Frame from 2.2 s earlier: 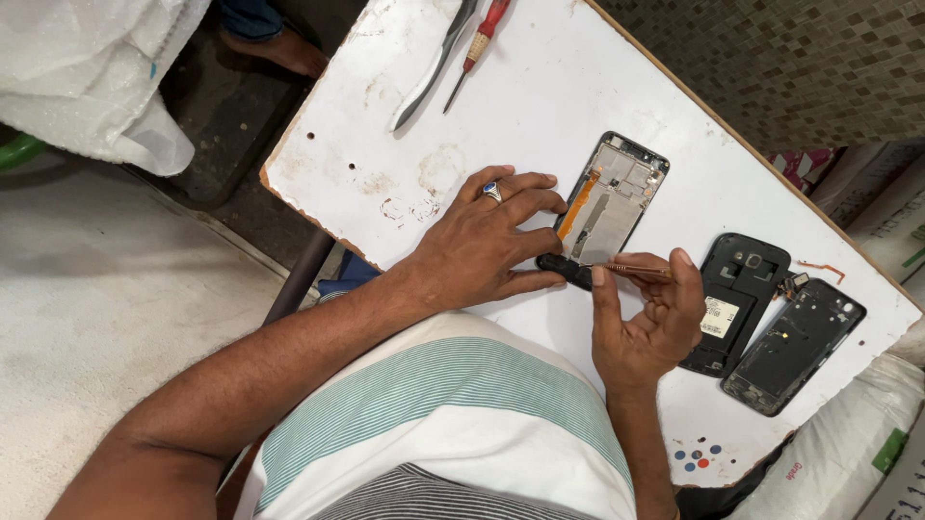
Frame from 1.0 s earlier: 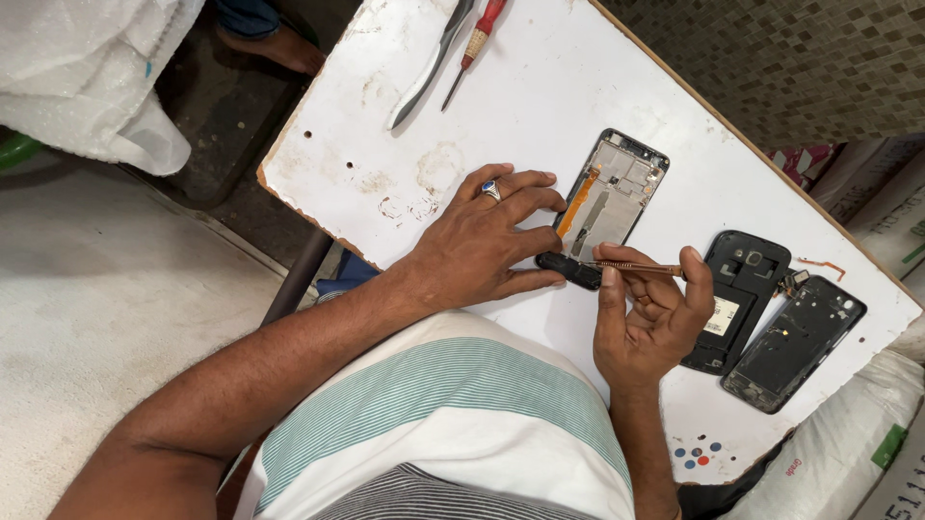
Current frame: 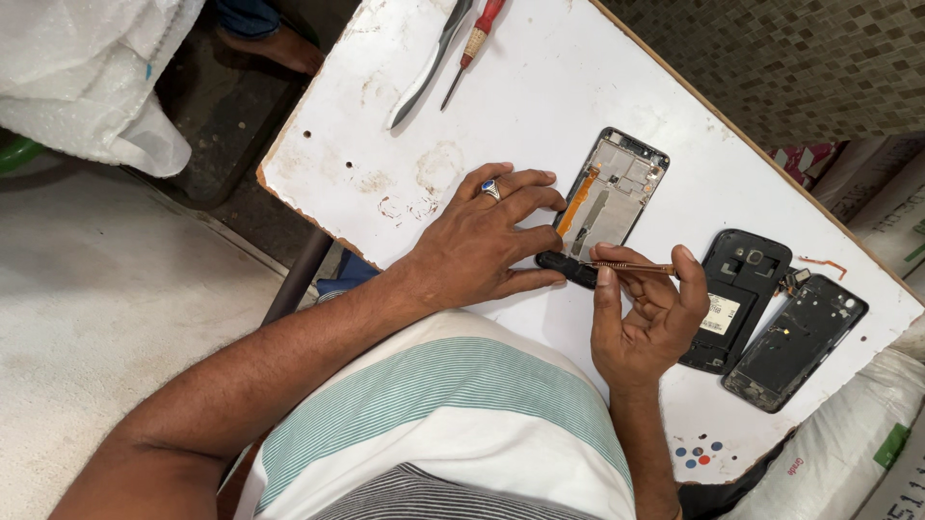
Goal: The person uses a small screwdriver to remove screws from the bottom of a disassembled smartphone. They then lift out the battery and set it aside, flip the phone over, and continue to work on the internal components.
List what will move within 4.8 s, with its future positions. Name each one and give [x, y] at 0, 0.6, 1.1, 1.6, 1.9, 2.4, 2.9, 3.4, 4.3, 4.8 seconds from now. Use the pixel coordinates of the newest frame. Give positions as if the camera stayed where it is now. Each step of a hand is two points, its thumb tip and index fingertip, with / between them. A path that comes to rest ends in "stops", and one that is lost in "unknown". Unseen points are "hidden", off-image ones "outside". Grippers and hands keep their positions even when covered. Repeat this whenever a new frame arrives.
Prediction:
copper precision screwdriver: [632, 266] [632, 267] [629, 269] [627, 270] [627, 270] [646, 270] [695, 271] [714, 278] stops
right hand: [608, 272]/[678, 246] [608, 272]/[675, 246] [602, 274]/[666, 253] [599, 274]/[665, 251] [602, 276]/[664, 253] [612, 270]/[690, 250] [670, 267]/[753, 261] [693, 279]/[780, 277] [692, 276]/[782, 273] [692, 273]/[794, 282]

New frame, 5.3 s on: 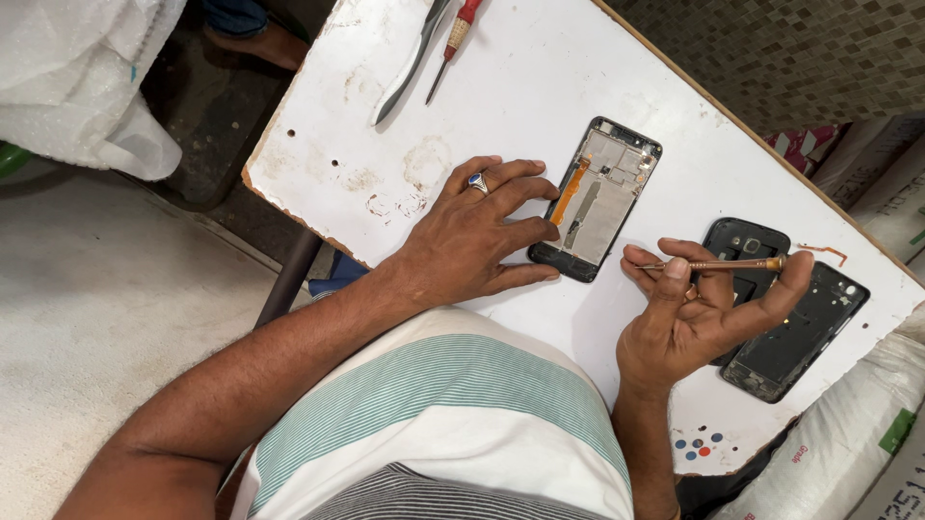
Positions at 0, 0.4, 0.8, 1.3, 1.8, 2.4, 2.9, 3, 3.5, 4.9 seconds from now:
copper precision screwdriver: [715, 264] [715, 263] [707, 276] [683, 276] [706, 279] [660, 271] [631, 237] [636, 235] [616, 237] [591, 241]
left hand: [551, 285]/[542, 247] [552, 284]/[542, 247] [550, 287]/[543, 246] [543, 284]/[551, 233] outside [569, 321]/[585, 284] [531, 276]/[538, 240] [531, 274]/[538, 240] [533, 272]/[537, 236] [538, 267]/[538, 238]
right hand: [683, 263]/[795, 270] [681, 264]/[795, 269] [687, 268]/[790, 275] [680, 279]/[765, 267] [698, 281]/[782, 274] [642, 272]/[718, 261] [609, 242]/[679, 221] [609, 243]/[688, 216] [594, 244]/[656, 212] [580, 250]/[621, 220]

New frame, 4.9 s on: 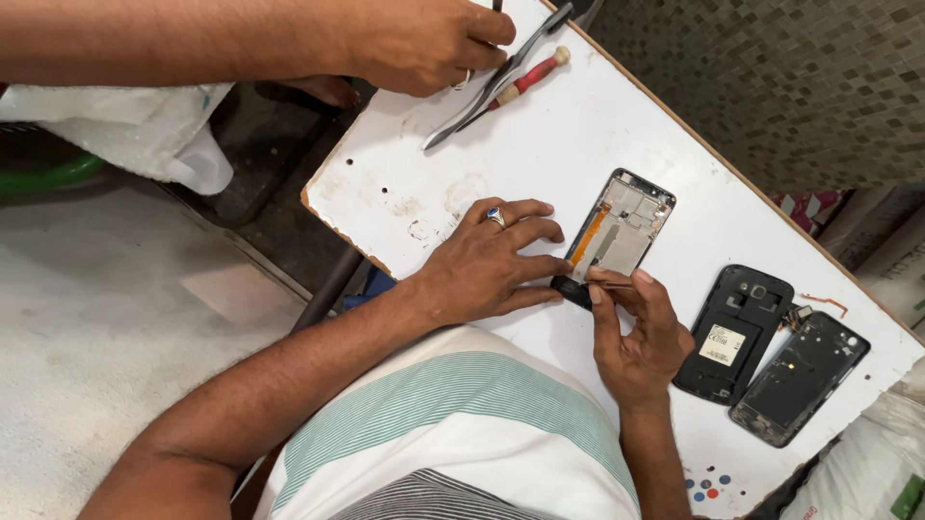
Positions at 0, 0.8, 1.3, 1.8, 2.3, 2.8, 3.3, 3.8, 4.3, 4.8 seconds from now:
copper precision screwdriver: [608, 283] [614, 288] [603, 315] [600, 299] [604, 301] [615, 331] [625, 340] [620, 332] [608, 311] [604, 313]
left hand: [555, 304]/[557, 276] [556, 309]/[558, 280] [553, 342]/[556, 318] [572, 354]/[573, 327] [573, 351]/[571, 325] [576, 350]/[579, 322] [575, 351]/[577, 323] [571, 345]/[576, 317] [577, 357]/[576, 327] [579, 358]/[577, 327]
right hand: [596, 290]/[639, 265] [593, 292]/[648, 267] [596, 322]/[635, 297] [589, 298]/[625, 276] [591, 305]/[632, 282] [595, 336]/[647, 309] [603, 339]/[659, 316] [604, 334]/[656, 313] [596, 320]/[633, 291] [595, 324]/[626, 294]

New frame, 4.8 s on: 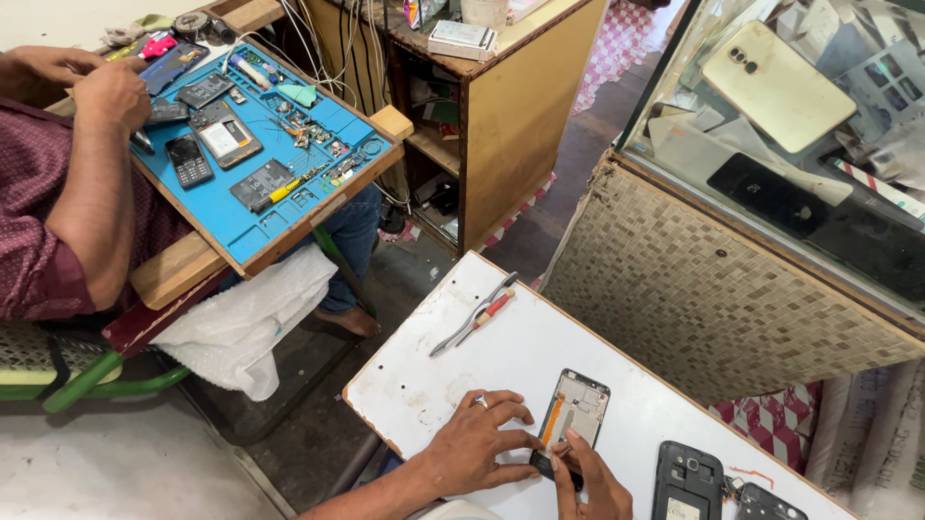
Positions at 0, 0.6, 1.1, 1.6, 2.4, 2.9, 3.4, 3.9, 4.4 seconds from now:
copper precision screwdriver: [559, 449] [560, 448] [562, 446] [563, 448] [565, 446] [567, 444] [569, 422] [568, 418] [600, 411]
left hand: [533, 477]/[531, 453] [533, 477]/[529, 452] [531, 474]/[527, 450] [530, 474]/[528, 449] [531, 473]/[528, 449] [529, 469]/[527, 444] [526, 455]/[527, 431] [525, 449]/[526, 424] [523, 447]/[525, 421]
right hand: [556, 463]/[570, 428] [557, 465]/[569, 428] [555, 462]/[571, 424] [552, 461]/[574, 423] [554, 460]/[576, 422] [555, 454]/[584, 417] [556, 437]/[588, 398] [555, 430]/[585, 395] [577, 420]/[625, 390]

